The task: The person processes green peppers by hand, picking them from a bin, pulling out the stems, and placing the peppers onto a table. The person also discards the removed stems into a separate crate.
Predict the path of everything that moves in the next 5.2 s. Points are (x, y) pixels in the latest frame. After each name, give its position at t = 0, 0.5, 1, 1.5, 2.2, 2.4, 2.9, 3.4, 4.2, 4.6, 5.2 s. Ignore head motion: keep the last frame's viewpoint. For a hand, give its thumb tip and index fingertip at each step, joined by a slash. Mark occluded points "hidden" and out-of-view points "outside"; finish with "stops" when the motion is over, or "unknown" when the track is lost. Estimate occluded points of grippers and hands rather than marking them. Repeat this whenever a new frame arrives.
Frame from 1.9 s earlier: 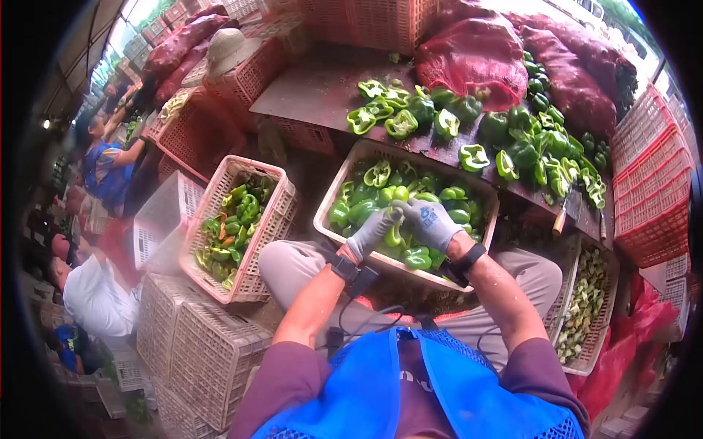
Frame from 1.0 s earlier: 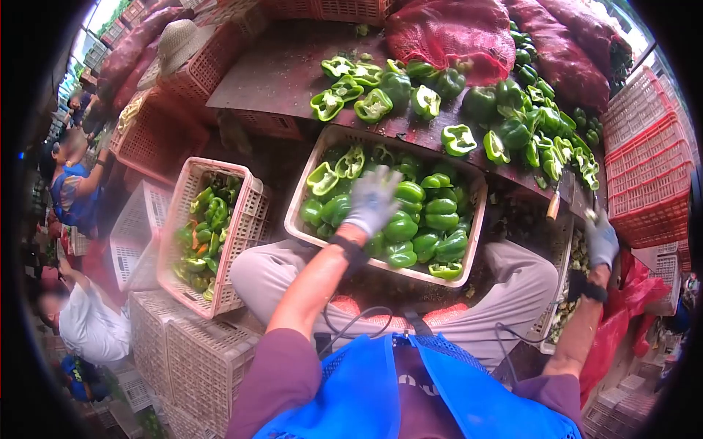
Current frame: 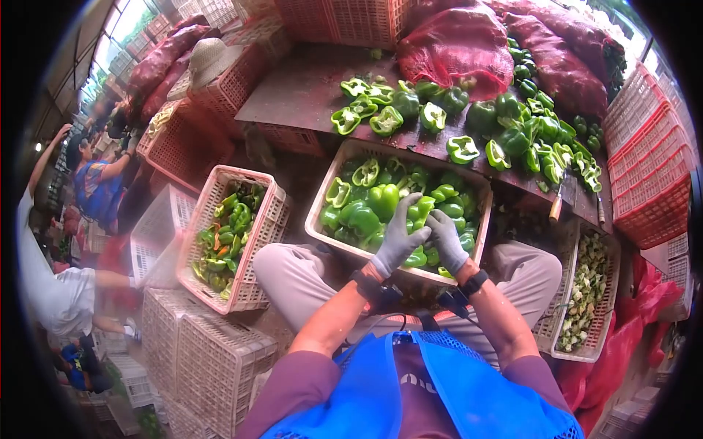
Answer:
green pepper half: (420, 212) (386, 196) hidden hidden hidden hidden hidden hidden hidden hidden hidden
green pepper half: (345, 120) (345, 120) (344, 115) (374, 136) (397, 177) (395, 186) (422, 168) hidden hidden hidden hidden
green pepper half: (462, 149) (462, 149) (462, 149) (462, 149) (462, 149) (462, 149) (462, 149) (462, 149) (417, 164) (373, 208) hidden
left hand: (427, 232)/(416, 196) (379, 187)/(386, 181) (352, 128)/(330, 118) (364, 147)/(357, 128) (390, 190)/(392, 164) (389, 198)/(393, 178) (408, 177)/(413, 159) (411, 193)/(416, 171) (418, 170)/(406, 158) (375, 210)/(368, 195) (341, 220)/(324, 209)
right hand: (423, 214)/(421, 222) (424, 247)/(429, 244) (596, 259)/(603, 248) (403, 160)/(416, 146) (402, 186)/(408, 179) (405, 191)/(401, 187) (478, 181)/(480, 183) (533, 186)/(534, 174) (430, 163)/(431, 158) (389, 218)/(387, 219) (587, 218)/(589, 215)

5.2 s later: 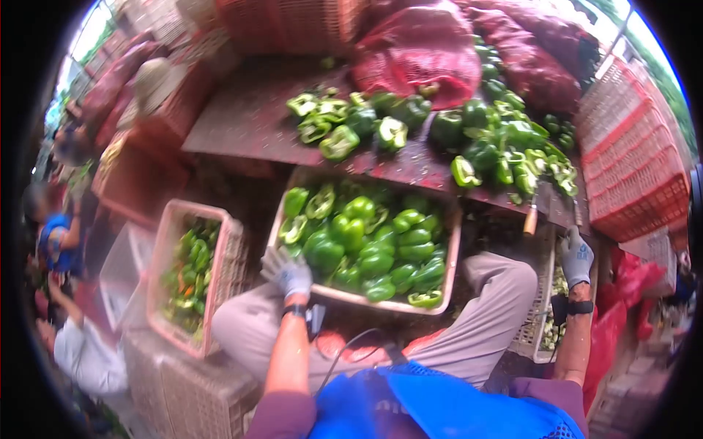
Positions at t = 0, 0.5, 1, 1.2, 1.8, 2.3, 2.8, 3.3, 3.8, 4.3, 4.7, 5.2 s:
green pepper half: (465, 172) (465, 172) (378, 204) (366, 234) (360, 254) (365, 257) (358, 242) (335, 222) (337, 199) hidden hidden hidden
green pepper half: (481, 155) (481, 155) (481, 155) (481, 155) (481, 155) (481, 155) (481, 155) (481, 155) (481, 155) (440, 231) (410, 247) (396, 260)
pale pepper stem core: hidden hidden hidden hidden hidden hidden (375, 240) (408, 226) hidden hidden hidden hidden
left hand: (301, 257)/(282, 246) (297, 255)/(287, 245) (344, 228)/(345, 213) (356, 236)/(363, 221) (362, 262)/(367, 251) (369, 270)/(375, 252) (367, 258)/(366, 243) (346, 230)/(332, 214) (352, 209)/(342, 185) (388, 239)/(380, 228) (396, 243)/(400, 230) (394, 254)/(390, 239)
right hand: (566, 235)/(569, 231) (480, 185)/(483, 171) (393, 222)/(392, 215) (377, 249)/(380, 222) (364, 265)/(375, 252) (372, 272)/(382, 259) (370, 249)/(377, 237) (409, 221)/(408, 214) (539, 248)/(544, 228) (442, 225)/(438, 217) (422, 266)/(420, 250) (409, 276)/(403, 262)

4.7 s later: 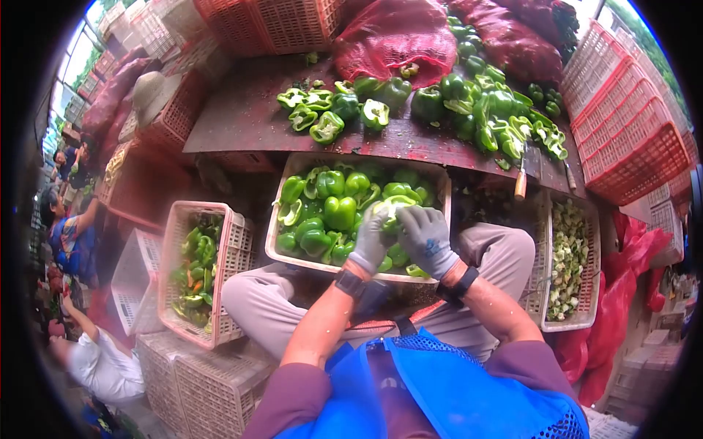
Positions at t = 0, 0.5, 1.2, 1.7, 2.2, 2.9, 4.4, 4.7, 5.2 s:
green pepper half: (395, 212) (382, 224) (402, 242) (412, 214) hidden hidden hidden hidden hidden
large dark green pepper: (427, 103) (427, 103) (427, 103) (427, 103) (427, 103) (388, 150) (352, 227) (326, 214) (353, 220)
left hand: (383, 210)/(387, 200) (380, 218)/(376, 206) (406, 265)/(418, 244) (422, 251)/(428, 229) (421, 239)/(429, 221) (386, 192)/(397, 183) (353, 248)/(345, 204) (314, 227)/(316, 198) (329, 231)/(353, 213)
right hand: (407, 227)/(403, 211) (396, 239)/(389, 225) (547, 191)/(544, 184) (571, 267)/(575, 265) (467, 113)/(461, 101) (414, 158)/(408, 145) (382, 242)/(384, 235) (396, 214)/(392, 201) (370, 250)/(367, 225)

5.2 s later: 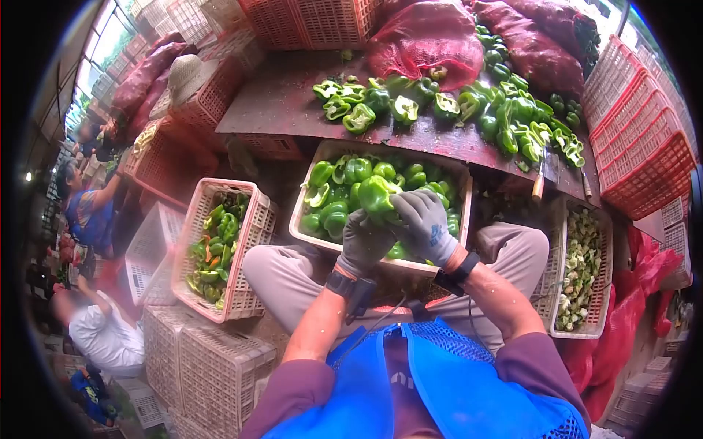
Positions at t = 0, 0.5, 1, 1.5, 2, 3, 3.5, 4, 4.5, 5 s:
large dark green pepper: (379, 198) (382, 220) (379, 207) (364, 202) (302, 197) hidden hidden hidden hidden hidden
green pepper half: hidden hidden hidden hidden hidden (423, 193) (386, 202) (395, 210) (432, 195) hidden
pale pepper stem core: hidden hidden hidden (378, 189) (450, 170) hidden hidden hidden hidden hidden
left hand: (357, 204)/(380, 190) (370, 207)/(387, 203) (367, 196)/(376, 192) (367, 196)/(363, 185) (313, 205)/(296, 187) (321, 210)/(305, 193) (359, 190)/(387, 184) (391, 197)/(383, 177) (431, 205)/(434, 190) (436, 214)/(435, 187)
right hand: (393, 225)/(393, 198) (397, 241)/(384, 221) (385, 213)/(386, 188) (380, 191)/(386, 168) (463, 153)/(448, 150) (424, 204)/(421, 174) (399, 208)/(394, 189) (401, 215)/(404, 206) (461, 191)/(460, 190) (487, 147)/(483, 121)

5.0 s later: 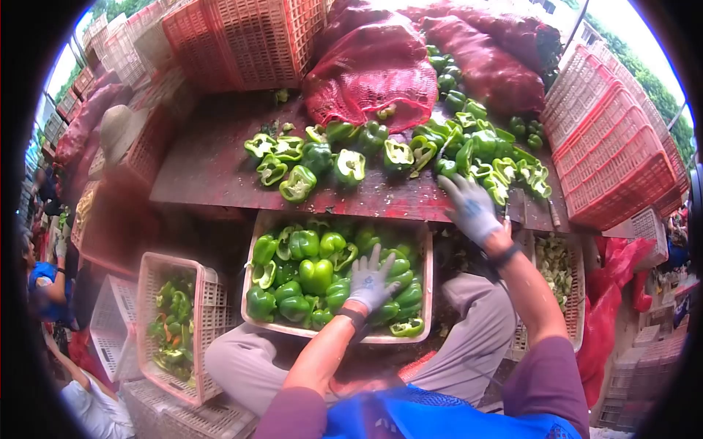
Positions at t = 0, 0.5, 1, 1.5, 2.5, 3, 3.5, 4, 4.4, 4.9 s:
green pepper half: (398, 155) (391, 155) (346, 277) (343, 294) hidden hidden hidden hidden hidden hidden
pale pepper stem core: hidden hidden hidden hidden (373, 283) (349, 278) (359, 300) (538, 297) hidden hidden
left hand: (397, 284)/(392, 254) (397, 286)/(393, 255) (331, 262)/(351, 256) (326, 288)/(341, 270) (292, 225)/(280, 229) (340, 275)/(351, 278) (345, 289)/(359, 299) (509, 313)/(506, 277) (252, 256)/(243, 245) (245, 283)/(248, 287)
right hand: (450, 208)/(445, 179) (398, 159)/(390, 146) (371, 289)/(355, 276) (341, 282)/(338, 273) (382, 279)/(377, 273) (347, 290)/(350, 272) (365, 311)/(365, 294) (383, 285)/(387, 267) (422, 264)/(436, 250) (424, 281)/(432, 272)

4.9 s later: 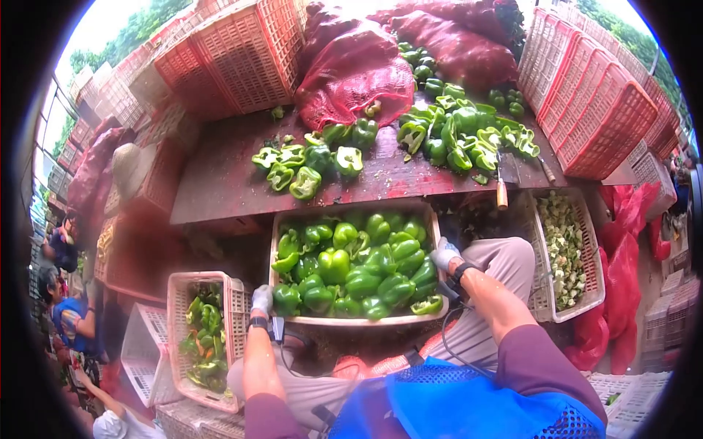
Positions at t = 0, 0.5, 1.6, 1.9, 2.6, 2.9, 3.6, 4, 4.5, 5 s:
white plastic crate of green peppers: (358, 264) (364, 281) (379, 270) stops
green pepper half: (411, 136) (411, 136) (352, 241) (357, 252) hidden hidden hidden hidden hidden hidden
green pepper half: hidden hidden hidden hidden (467, 158) (413, 193) hidden hidden (383, 252) (383, 232)
left hand: (269, 285)/(273, 289) (275, 293)/(269, 290) (365, 241)/(354, 227) (377, 268)/(368, 244) (397, 260)/(394, 233) (366, 244)/(360, 230) (431, 251)/(431, 241) (407, 247)/(405, 239) (374, 245)/(379, 238) (397, 251)/(393, 226)
right hand: (434, 252)/(441, 244) (423, 169)/(424, 161) (356, 260)/(355, 257) (454, 220)/(452, 217) (458, 159)/(456, 158) (420, 206)/(420, 202) (390, 277)/(385, 267) (382, 275)/(381, 267) (392, 241)/(388, 248) (556, 227)/(561, 226)

